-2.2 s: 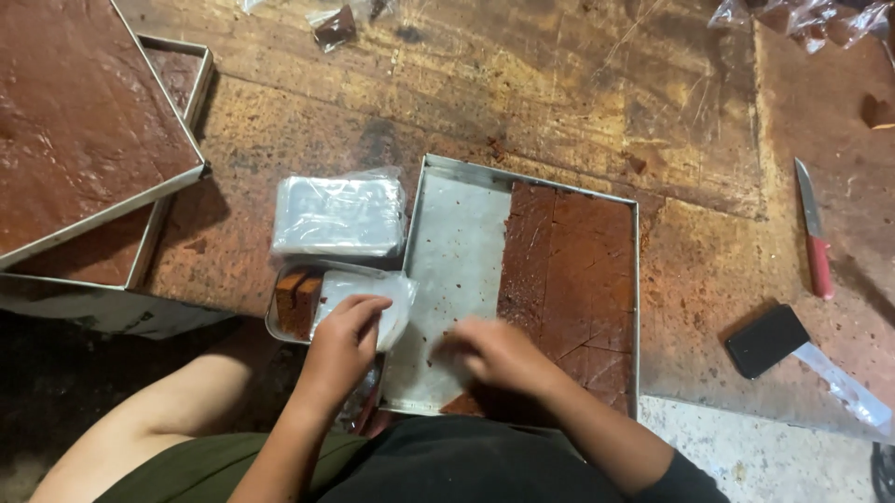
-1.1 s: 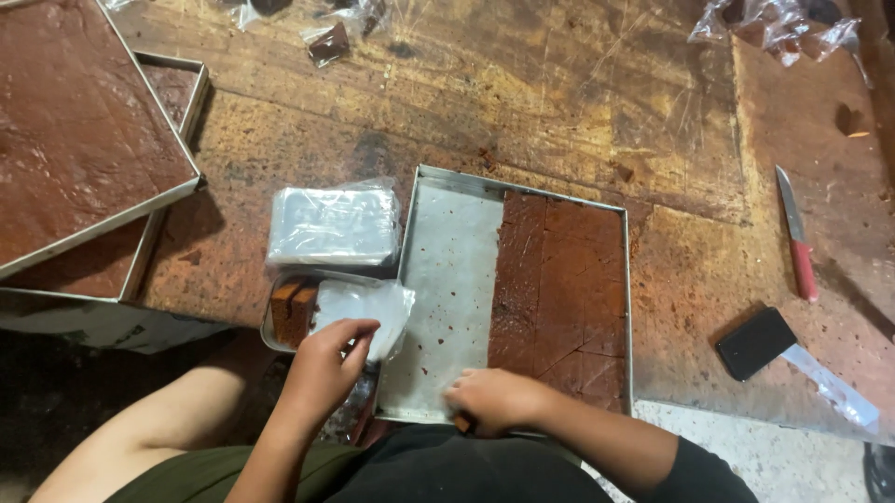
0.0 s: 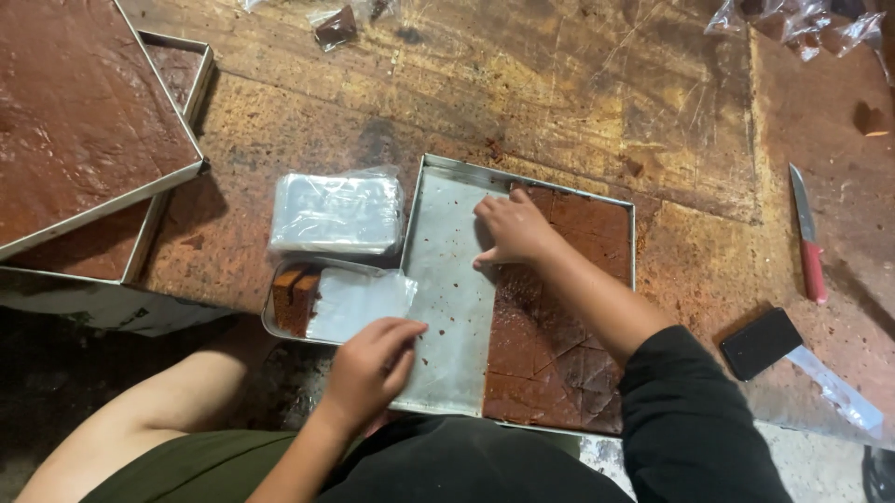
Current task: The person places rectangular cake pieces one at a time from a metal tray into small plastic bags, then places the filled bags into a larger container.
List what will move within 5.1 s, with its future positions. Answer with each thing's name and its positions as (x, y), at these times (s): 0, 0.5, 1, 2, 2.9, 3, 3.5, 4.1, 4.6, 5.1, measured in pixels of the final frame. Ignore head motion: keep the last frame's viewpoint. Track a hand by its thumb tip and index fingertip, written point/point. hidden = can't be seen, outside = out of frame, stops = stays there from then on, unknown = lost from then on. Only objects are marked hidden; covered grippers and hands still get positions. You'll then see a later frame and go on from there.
brown cake piece: hidden hidden hidden (453, 247) (419, 293) (415, 298) (448, 213) (480, 129) stops
clear plastic bag: hidden hidden hidden hidden (397, 285) (418, 300) (485, 113) stops
brown cake piece: hidden hidden hidden (536, 286) (536, 286) (536, 286) (536, 286) (488, 262) (425, 288) hidden
clear plastic bag: hidden hidden hidden hidden hidden hidden (377, 305) (386, 299) (437, 291) hidden
left hand: (410, 349)/(423, 326) (430, 374)/(429, 367) (432, 364)/(432, 354) (431, 347)/(460, 329) (405, 316)/(413, 266) (441, 351)/(462, 311) (371, 327)/(377, 320) (382, 334)/(382, 321) (436, 356)/(464, 321) (362, 303)/(374, 304)
right hand: (470, 270)/(472, 215) (510, 258)/(514, 230) (583, 195)/(596, 195) (456, 300)/(421, 271) (418, 331)/(399, 301) (433, 316)/(398, 284) (535, 287)/(565, 252) (493, 278)/(522, 259) (454, 307)/(458, 273) (521, 255)/(535, 245)

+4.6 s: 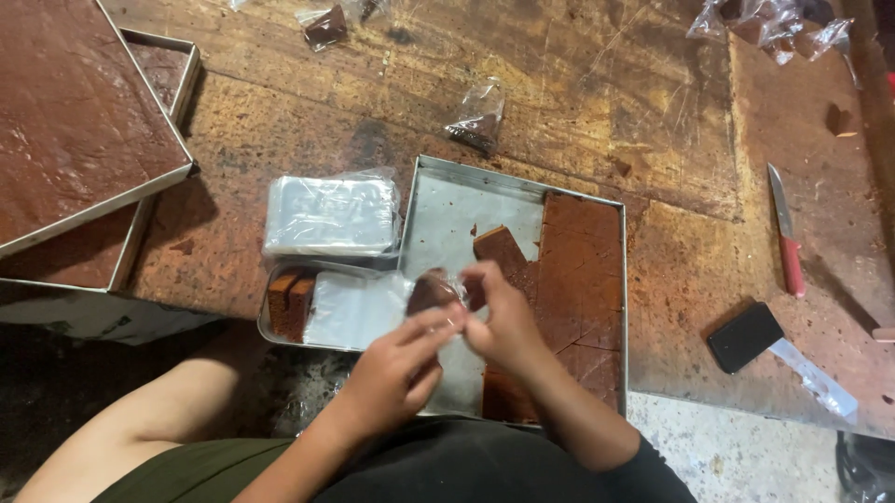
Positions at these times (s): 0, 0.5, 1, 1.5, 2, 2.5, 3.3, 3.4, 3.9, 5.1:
brown cake piece: (498, 249) (498, 249) (473, 279) (465, 318) hidden hidden hidden hidden hidden hidden
clear plastic bag: hidden (380, 307) (380, 308) (469, 325) hidden hidden hidden hidden hidden hidden
brown cake piece: hidden hidden (448, 348) (448, 348) (447, 356) (468, 299) hidden hidden hidden hidden
brown cake piece: hidden hidden hidden hidden (513, 289) hidden hidden hidden (399, 303) hidden
brown cake piece: hidden hidden hidden hidden hidden hidden hidden hidden (516, 308) (430, 299)
left hand: (437, 360)/(466, 324) (361, 309)/(373, 309) (353, 331)/(386, 286) (423, 362)/(448, 329) (353, 311)/(355, 311) (387, 341)/(418, 305) (365, 327)/(363, 323) (341, 326)/(353, 310) (383, 323)/(396, 261) (389, 327)/(398, 282)
right hand: (454, 311)/(457, 277) (516, 257)/(529, 247) (482, 291)/(487, 270) (491, 318)/(454, 305) (457, 376)/(431, 340) (517, 330)/(487, 297) (516, 279)/(479, 249) (523, 290)/(486, 260) (442, 326)/(411, 299) (459, 321)/(444, 305)

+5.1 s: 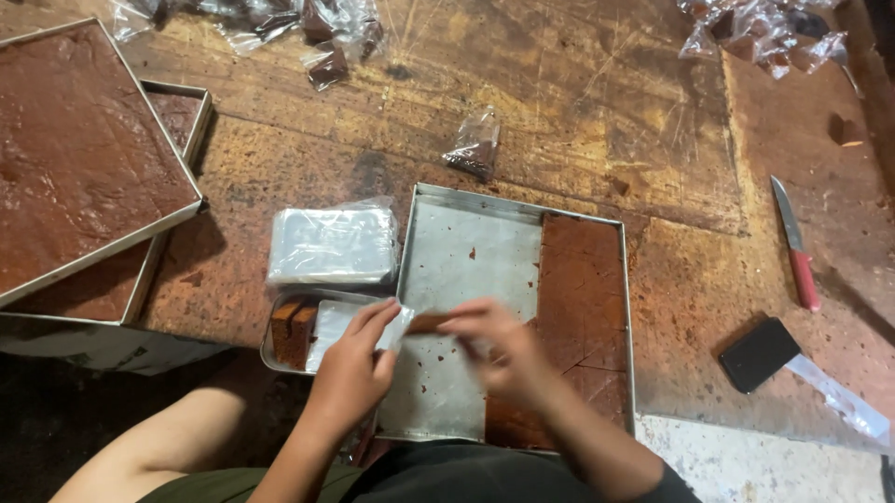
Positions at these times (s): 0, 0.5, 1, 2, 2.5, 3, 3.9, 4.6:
brown cake piece: (428, 323) (408, 146) hidden hidden hidden hidden hidden hidden
left hand: (391, 352)/(399, 307) (370, 365)/(378, 348) (356, 359)/(369, 331) (371, 355)/(376, 353) (405, 349)/(408, 300) (385, 360)/(369, 365) (432, 380)/(452, 344) (361, 357)/(361, 359)
right hand: (458, 344)/(441, 329) (506, 293)/(495, 256) (514, 320)/(507, 300) (497, 379)/(514, 364) (441, 370)/(412, 336) (500, 330)/(474, 334) (438, 357)/(458, 376) (489, 434)/(506, 410)

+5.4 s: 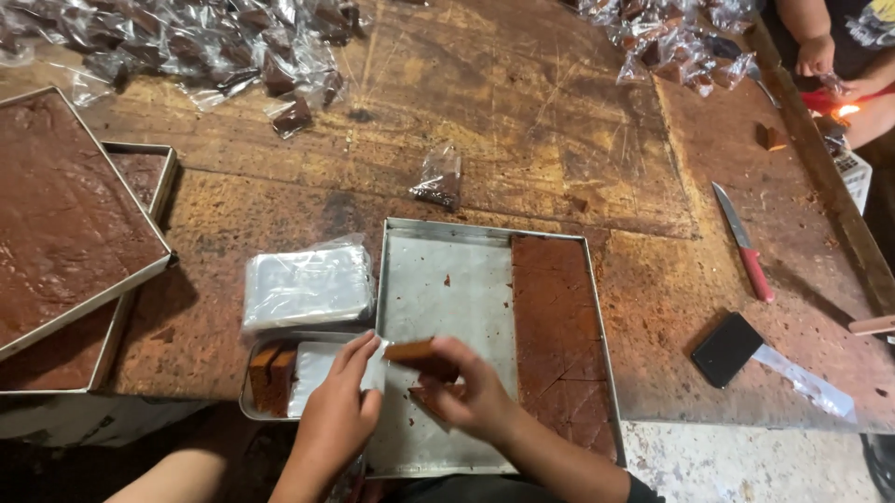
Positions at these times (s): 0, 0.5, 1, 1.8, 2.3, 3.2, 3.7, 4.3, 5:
clear plastic bag: (364, 363) (408, 351) hidden hidden hidden hidden hidden hidden hidden
brown cake piece: (424, 400) (426, 399) (428, 399) (488, 382) hidden hidden hidden hidden hidden
brown cake piece: hidden hidden hidden hidden hidden (426, 386) (416, 402) stops
left hand: (370, 391)/(377, 344) (451, 404)/(451, 370) (355, 393)/(362, 381) (396, 410)/(409, 379) (360, 394)/(366, 399) (354, 377)/(359, 378) (367, 387)/(385, 344) (334, 386)/(343, 332) (426, 407)/(438, 370)
right hand: (427, 381)/(431, 342) (425, 377)/(390, 335) (429, 392)/(413, 332) (502, 380)/(453, 370) (534, 262)/(567, 247) (425, 345)/(426, 310) (472, 311)/(458, 306) (399, 404)/(389, 376) (440, 382)/(443, 403)

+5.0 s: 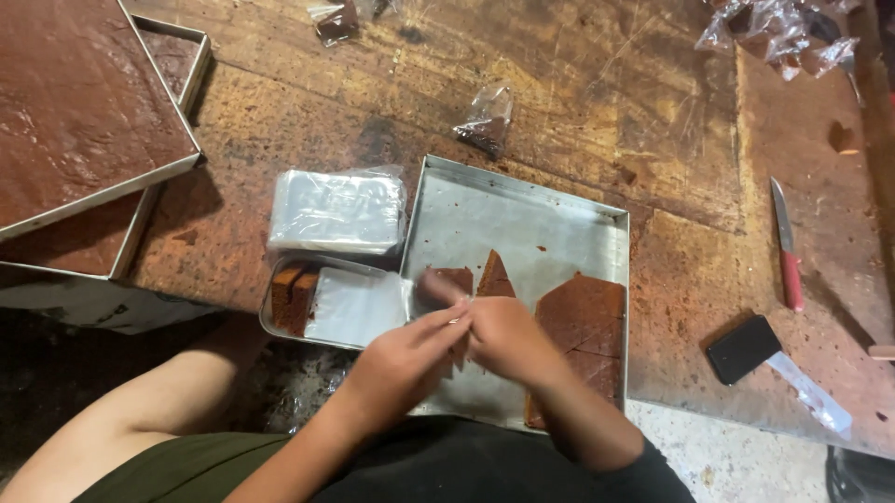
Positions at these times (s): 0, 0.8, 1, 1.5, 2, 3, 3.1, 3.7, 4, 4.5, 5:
brown cake piece: hidden (431, 292) (418, 270) hidden hidden hidden hidden hidden hidden hidden hidden
brown cake piece: hidden hidden hidden hidden (421, 238) (449, 263) (449, 263) (449, 263) (449, 263) (449, 263) hidden
clear plastic bag: hidden hidden hidden hidden hidden hidden hidden (408, 300) (412, 321) (412, 327) (384, 310)
left hand: (447, 353)/(466, 319) (386, 324)/(404, 278) (451, 341)/(467, 331) (376, 310)/(382, 304) (384, 315)/(417, 286) (390, 329)/(405, 272) (402, 334)/(425, 278) (403, 346)/(417, 325) (397, 330)/(391, 328) (422, 356)/(407, 306) (368, 312)/(361, 297)
right hand: (463, 330)/(461, 351) (449, 312)/(439, 287) (447, 314)/(429, 277) (432, 319)/(436, 253) (500, 272)/(490, 273) (504, 263)/(502, 243) (453, 311)/(432, 294) (506, 262)/(527, 216) (422, 345)/(401, 305) (441, 330)/(430, 260) (464, 270)/(435, 254)

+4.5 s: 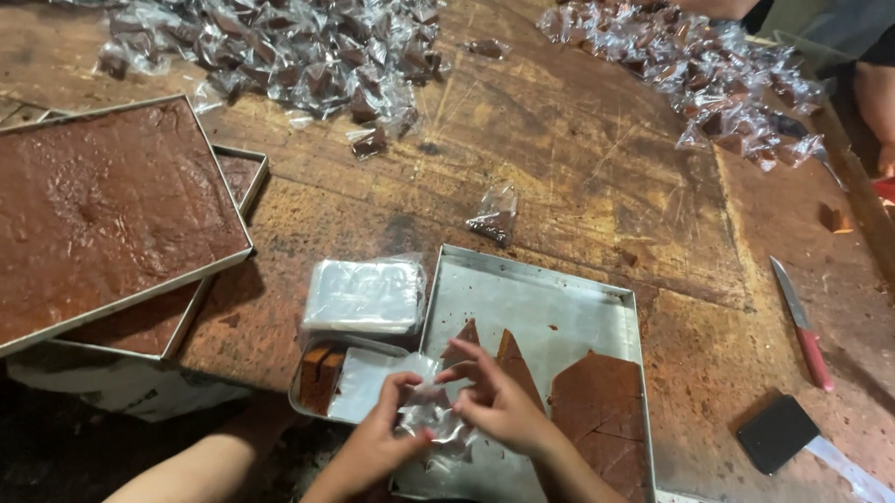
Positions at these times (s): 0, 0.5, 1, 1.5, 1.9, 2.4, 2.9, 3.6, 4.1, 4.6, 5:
brown cake piece: (451, 419) (451, 419) (451, 419) (451, 419) (451, 419) (430, 377) (470, 201) hidden hidden hidden hidden
clear plastic bag: hidden hidden hidden hidden (403, 380) (409, 376) (484, 219) hidden hidden hidden hidden
brown cake piece: hidden hidden (480, 348) (462, 354) hidden hidden hidden hidden hidden hidden hidden
clear plastic bag: (431, 405) (404, 390) (416, 396) (470, 365) hidden hidden hidden hidden hidden hidden hidden
brown cake piece: hidden hidden hidden hidden hidden (503, 355) (503, 355) (460, 355) (444, 383) hidden hidden
left hand: (441, 433)/(426, 385) (389, 391)/(383, 377) (420, 414)/(434, 399) (477, 444)/(507, 415) (415, 406)/(401, 401) (407, 406)/(424, 363) (409, 411)/(416, 392) (408, 385)/(408, 379) (409, 405)/(426, 354) (464, 431)/(492, 398) (411, 416)/(404, 405)
right hand: (458, 408)/(446, 340) (479, 351)/(450, 336) (488, 351)/(479, 334) (492, 370)/(483, 339) (468, 373)/(463, 350) (456, 398)/(438, 376) (554, 351)/(573, 300) (480, 359)/(464, 337) (434, 404)/(442, 383) (476, 428)/(475, 441) (533, 415)/(547, 357)

